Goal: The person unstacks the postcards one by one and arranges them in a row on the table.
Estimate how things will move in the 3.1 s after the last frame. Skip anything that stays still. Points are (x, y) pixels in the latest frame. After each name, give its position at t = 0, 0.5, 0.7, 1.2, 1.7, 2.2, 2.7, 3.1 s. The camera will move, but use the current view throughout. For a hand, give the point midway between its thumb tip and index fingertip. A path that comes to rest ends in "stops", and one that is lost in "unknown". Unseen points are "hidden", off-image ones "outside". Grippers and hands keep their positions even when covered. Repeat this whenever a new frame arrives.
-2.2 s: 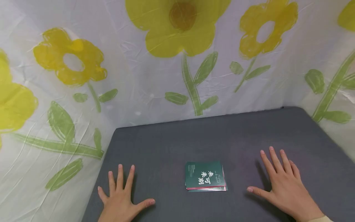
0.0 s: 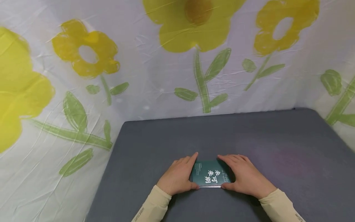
green postcard with large white calligraphy: (210, 173) (197, 167) (184, 164) (149, 158) (139, 157) (136, 157) (139, 156) (139, 156)
left hand: (195, 169) (182, 164) (169, 162) (136, 156) (128, 154) (125, 155) (131, 153) (184, 163)
right hand: (216, 171) (203, 165) (189, 162) (156, 158) (146, 156) (143, 155) (158, 155) (198, 165)

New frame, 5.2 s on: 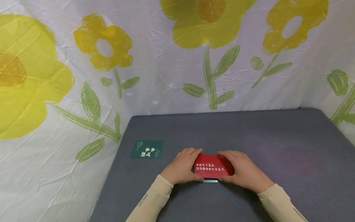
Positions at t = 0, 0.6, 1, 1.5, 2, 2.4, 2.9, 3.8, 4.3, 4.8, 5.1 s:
red postcard: (213, 166) (184, 151) (176, 150) (176, 150) (175, 150) (177, 150) (179, 148) stops
teal postcard with three lines of text: (212, 180) (212, 180) (212, 180) (212, 180) (212, 180) (212, 180) (212, 180) (221, 171) stops
left hand: (199, 164) (174, 151) (167, 148) (166, 148) (166, 148) (166, 148) (204, 164) (206, 169) stops
right hand: (215, 165) (188, 151) (181, 150) (180, 149) (180, 149) (186, 148) (213, 161) (220, 170) stops

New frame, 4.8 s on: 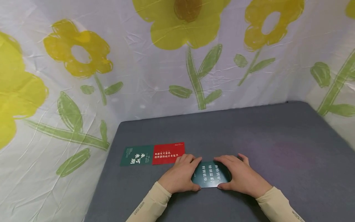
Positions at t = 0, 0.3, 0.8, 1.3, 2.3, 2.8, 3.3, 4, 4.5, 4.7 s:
teal postcard with three lines of text: (210, 174) (210, 172) (205, 155) (203, 149) (201, 150) (203, 148) stops
left hand: (198, 172) (197, 171) (194, 153) (192, 147) (190, 147) (197, 170) (198, 175) stops
right hand: (213, 172) (212, 170) (208, 154) (205, 148) (206, 148) (215, 170) (217, 174) stops

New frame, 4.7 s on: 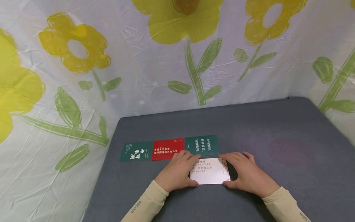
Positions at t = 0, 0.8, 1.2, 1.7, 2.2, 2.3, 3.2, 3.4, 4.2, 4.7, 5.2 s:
pale pink postcard: (210, 171) (218, 163) (236, 149) (239, 140) stops
left hand: (197, 170) (205, 162) (220, 149) (224, 139) (224, 140) (223, 140) (211, 148) (201, 157) (197, 172) stops
right hand: (217, 169) (226, 161) (242, 148) (245, 139) (244, 140) (244, 140) (240, 145) (227, 159) (220, 173) stops

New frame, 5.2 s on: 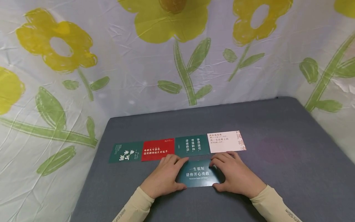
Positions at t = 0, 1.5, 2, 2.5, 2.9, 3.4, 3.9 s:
teal postcard with two lines of text: (198, 173) (199, 173) (203, 170) (229, 156) (249, 147) (258, 139) (261, 138)
left hand: (184, 172) (185, 173) (190, 171) (215, 157) (234, 148) (244, 140) (249, 138)
right hand: (208, 175) (207, 176) (213, 172) (238, 158) (255, 148) (263, 139) (267, 137)

